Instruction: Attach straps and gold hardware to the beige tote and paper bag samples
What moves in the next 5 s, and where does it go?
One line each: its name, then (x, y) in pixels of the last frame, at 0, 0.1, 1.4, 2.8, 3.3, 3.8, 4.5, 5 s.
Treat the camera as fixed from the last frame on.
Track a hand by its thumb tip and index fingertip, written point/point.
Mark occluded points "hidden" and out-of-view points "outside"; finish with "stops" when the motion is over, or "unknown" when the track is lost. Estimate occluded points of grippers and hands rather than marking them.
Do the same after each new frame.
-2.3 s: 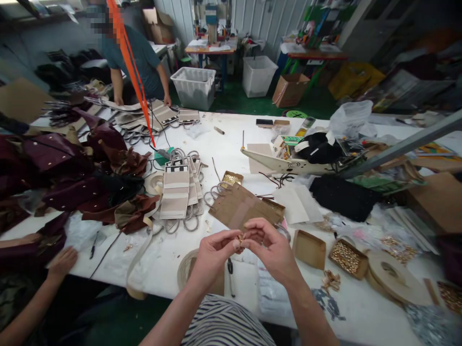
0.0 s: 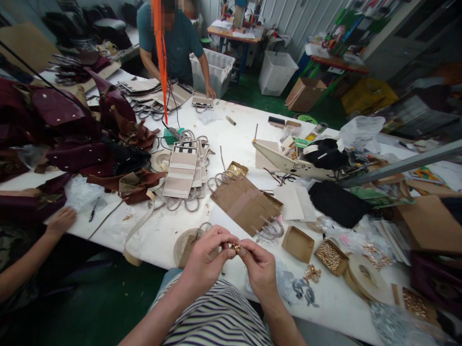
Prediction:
small gold metal clasp: (235, 247) (234, 245) (231, 251) hidden (193, 203) (178, 182) (179, 180) (185, 205)
left hand: (234, 249)/(240, 242) (232, 249)/(243, 238) (234, 258)/(236, 255) unknown
right hand: (238, 248)/(234, 246) (238, 248)/(234, 248) (233, 248)/(230, 262) unknown

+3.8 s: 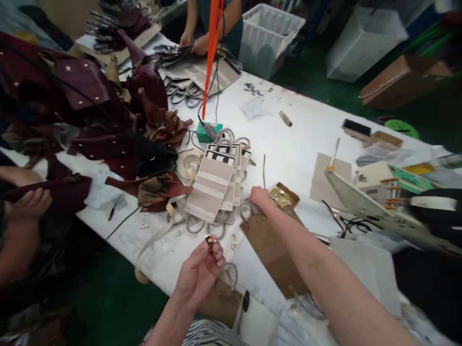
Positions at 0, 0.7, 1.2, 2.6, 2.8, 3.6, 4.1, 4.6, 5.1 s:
small gold metal clasp: (210, 241) (218, 283) outside hidden hidden outside outside outside outside
left hand: (208, 244)/(213, 240) (212, 293)/(225, 280) outside unknown
right hand: (246, 197)/(251, 195) (262, 243)/(254, 240) outside unknown

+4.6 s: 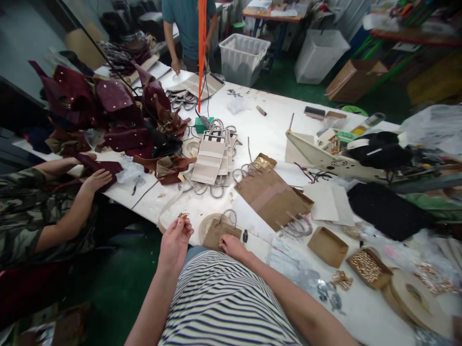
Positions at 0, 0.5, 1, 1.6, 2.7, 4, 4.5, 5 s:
small gold metal clasp: (183, 217) (220, 195) (234, 202) (224, 200) (224, 200) (247, 203) (247, 202) (255, 207)
left hand: (184, 219)/(185, 216) (222, 196)/(220, 199) (237, 202)/(235, 212) (226, 200)/(228, 204) (223, 202)/(228, 202) (242, 202)/(246, 205) (243, 202)/(247, 204) (255, 208)/(257, 203)
right hand: (217, 241)/(222, 245) (246, 222)/(234, 216) (245, 229)/(235, 226) (239, 239)/(235, 237) (241, 244)/(230, 242) (251, 241)/(248, 247) (253, 236)/(249, 240) (279, 224)/(275, 223)

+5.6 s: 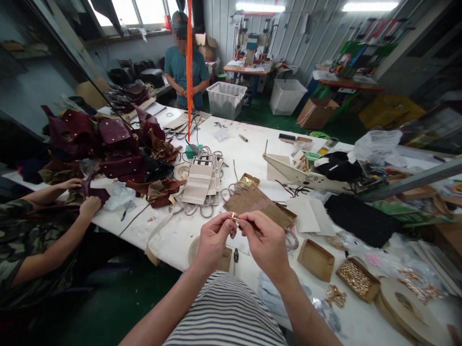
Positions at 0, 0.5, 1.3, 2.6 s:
small gold metal clasp: (235, 217) (227, 216) (215, 214) (215, 224)
left hand: (232, 221)/(235, 216) (226, 218)/(229, 216) (213, 217)/(214, 212) (213, 228)/(213, 221)
right hand: (242, 221)/(237, 223) (235, 217)/(231, 221) (221, 218)/(217, 220) (221, 225)/(216, 225)

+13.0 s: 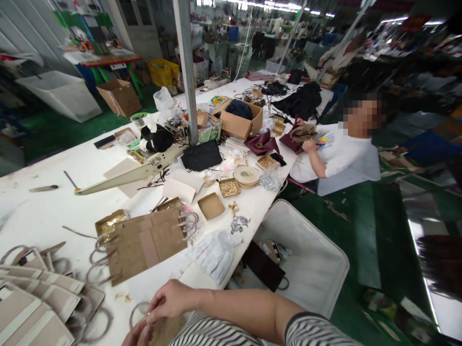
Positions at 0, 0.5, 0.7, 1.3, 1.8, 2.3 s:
small gold metal clasp: (147, 315) (148, 319) (146, 320) (143, 326) (145, 321) (128, 332)
right hand: (145, 333)/(146, 316) (150, 330)/(151, 318) (149, 329)/(150, 319) (144, 333)/(146, 328) (147, 326)/(145, 322) (129, 336)/(134, 322)

